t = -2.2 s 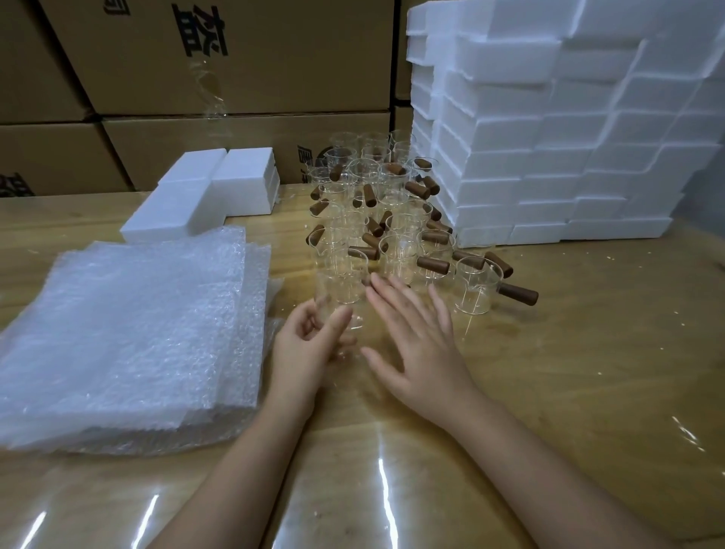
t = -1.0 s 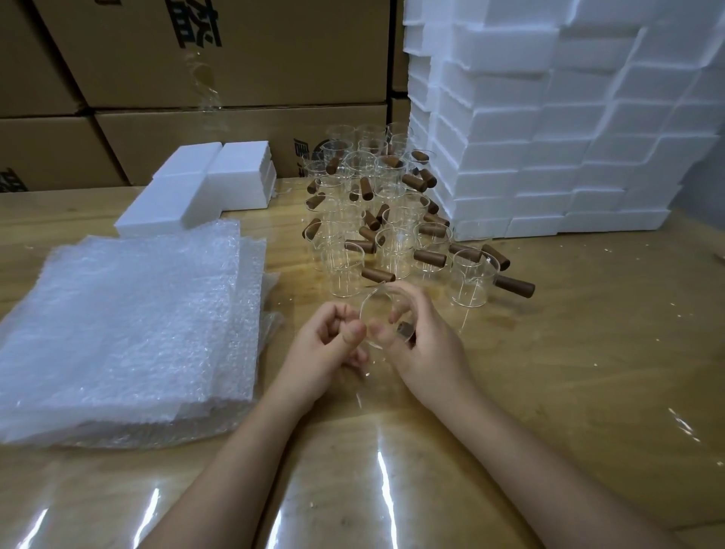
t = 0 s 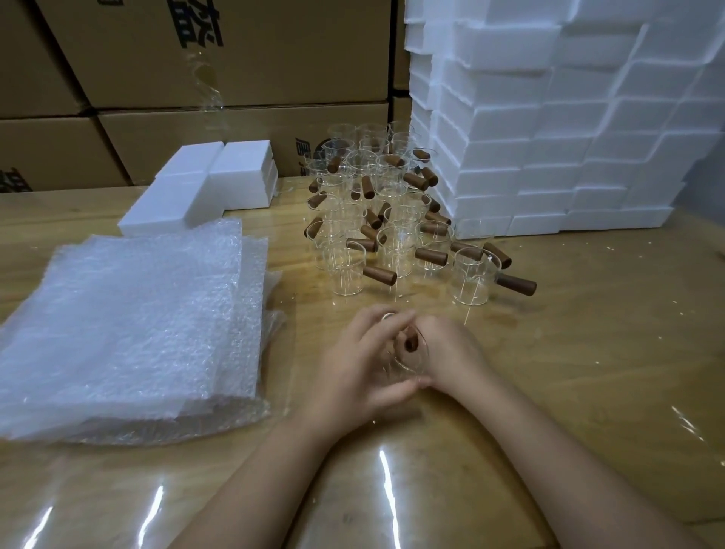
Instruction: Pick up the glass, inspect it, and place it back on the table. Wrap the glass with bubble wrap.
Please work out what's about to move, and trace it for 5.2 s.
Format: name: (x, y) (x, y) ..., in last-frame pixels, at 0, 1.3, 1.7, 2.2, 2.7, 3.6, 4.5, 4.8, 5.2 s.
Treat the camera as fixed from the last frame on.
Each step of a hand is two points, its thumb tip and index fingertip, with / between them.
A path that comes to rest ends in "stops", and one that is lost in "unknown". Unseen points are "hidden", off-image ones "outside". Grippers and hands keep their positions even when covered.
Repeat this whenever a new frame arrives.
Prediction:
glass cup with wooden handle: (402, 349) (349, 325) (375, 310) (354, 307) (381, 313) (362, 322) (407, 309) (401, 314) (401, 314)
bubble wrap pouch: (134, 315) (134, 315) (134, 315) (134, 315) (134, 315) (134, 315) (102, 306) (277, 163) (365, 256)
left hand: (428, 374)/(415, 305) (313, 297)/(313, 268) (358, 309)/(375, 298) (321, 291)/(355, 309) (354, 293)/(369, 309) (368, 343)/(339, 297) (183, 245)/(199, 253) (301, 218)/(315, 211) (342, 287)/(358, 290)
right hand: (395, 341)/(393, 345) (346, 340)/(344, 316) (354, 319)/(393, 273) (376, 311)/(370, 278) (408, 289)/(382, 290) (359, 345)/(379, 301) (424, 321)/(411, 311) (437, 248)/(428, 240) (406, 204)/(378, 246)

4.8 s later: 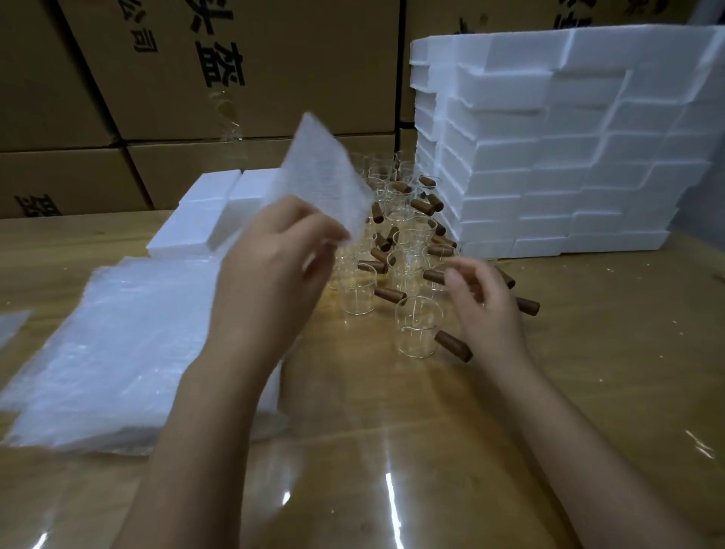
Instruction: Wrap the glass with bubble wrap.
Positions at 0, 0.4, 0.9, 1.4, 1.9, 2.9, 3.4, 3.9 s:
bubble wrap pouch: (306, 198) (380, 278) (371, 307) (349, 310) (363, 315) (402, 296) (405, 294) (400, 283)
left hand: (325, 245)/(337, 239) (357, 306)/(373, 310) (394, 262)/(385, 266) (343, 267)/(341, 273) (371, 259)/(364, 270) (379, 252)/(375, 256) (385, 250)/(382, 244) (388, 265)/(387, 264)
right hand: (445, 271)/(437, 264) (416, 231)/(389, 269) (391, 259)/(388, 270) (349, 272)/(349, 285) (364, 256)/(380, 264) (358, 286)/(348, 279) (361, 304)/(349, 278) (369, 296)/(370, 309)

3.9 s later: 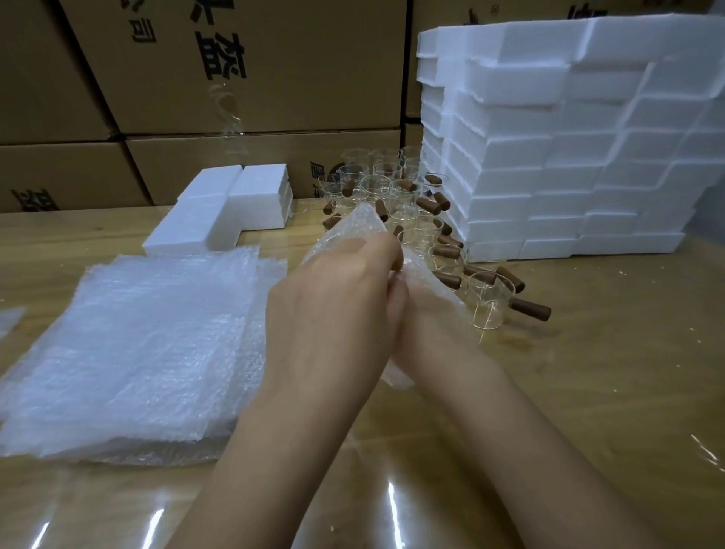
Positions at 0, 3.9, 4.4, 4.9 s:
bubble wrap pouch: (408, 289) hidden hidden (398, 325)

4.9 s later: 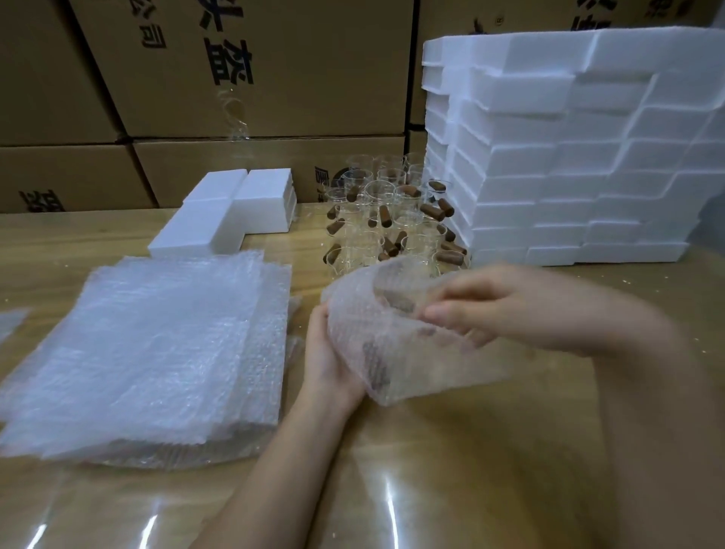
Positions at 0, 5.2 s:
glass cup with wooden handle: (365, 328) (344, 330)
bubble wrap pouch: (402, 331) (346, 335)
left hand: (345, 296)/(379, 291) (312, 290)/(359, 291)
right hand: (415, 318)/(414, 334) (377, 264)/(382, 285)

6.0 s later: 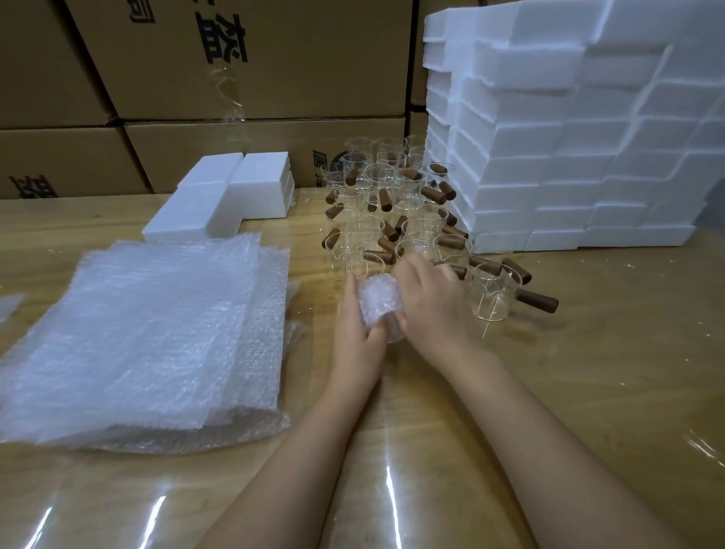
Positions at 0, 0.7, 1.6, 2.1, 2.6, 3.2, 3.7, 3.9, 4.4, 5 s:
glass cup with wooden handle: (382, 301) (366, 304) (376, 296) (364, 298) (392, 289) (375, 294) (361, 293) (358, 297) (383, 301) (369, 298)
bubble wrap pouch: (382, 301) (366, 304) (376, 294) (364, 296) (392, 287) (375, 292) (361, 292) (358, 295) (383, 301) (369, 297)
left hand: (381, 315)/(352, 272) (355, 331)/(345, 273) (366, 310)/(373, 299) (351, 316)/(360, 295) (389, 296)/(390, 310) (366, 314)/(371, 333) (350, 322)/(357, 326) (358, 306)/(369, 288) (381, 326)/(351, 254) (365, 308)/(349, 277)
right hand: (403, 319)/(404, 284) (385, 305)/(388, 276) (390, 307)/(391, 271) (370, 312)/(380, 263) (399, 294)/(400, 274) (386, 310)/(383, 259) (364, 311)/(375, 249) (353, 312)/(371, 263) (388, 302)/(392, 287) (375, 306)/(392, 290)

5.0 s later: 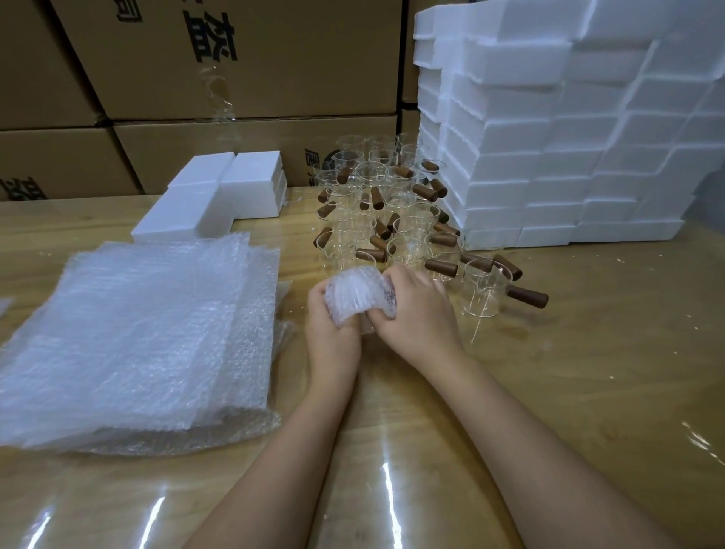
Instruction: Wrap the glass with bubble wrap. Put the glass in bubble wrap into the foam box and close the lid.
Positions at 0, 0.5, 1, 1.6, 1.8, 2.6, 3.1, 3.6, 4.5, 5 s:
glass cup with wooden handle: (360, 297) (402, 314) (391, 317) (386, 318) (386, 325) (392, 320) (387, 315) (401, 356) (367, 320) (361, 335)
bubble wrap pouch: (360, 295) (402, 314) (391, 317) (386, 318) (391, 325) (398, 319) (393, 314) (415, 358) (374, 316) (367, 331)
white foam box tray: (529, 20) (529, 20) (529, 20) (529, 20) (529, 20) (532, 31) outside (405, 261) (412, 348) (413, 350)
left hand: (357, 307)/(340, 275) (435, 338)/(395, 268) (420, 336)/(371, 288) (423, 326)/(368, 272) (396, 311)/(370, 278) (419, 339)/(387, 280) (413, 337)/(367, 278) (419, 408)/(408, 303) (404, 345)/(349, 294) (388, 357)/(341, 303)
right hand: (366, 304)/(383, 288) (393, 309)/(421, 328) (400, 309)/(398, 308) (395, 309)/(396, 297) (418, 268)/(414, 261) (497, 32)/outside (477, 71)/(497, 35) (464, 299)/(459, 288) (459, 366)/(460, 361) (460, 369)/(459, 362)

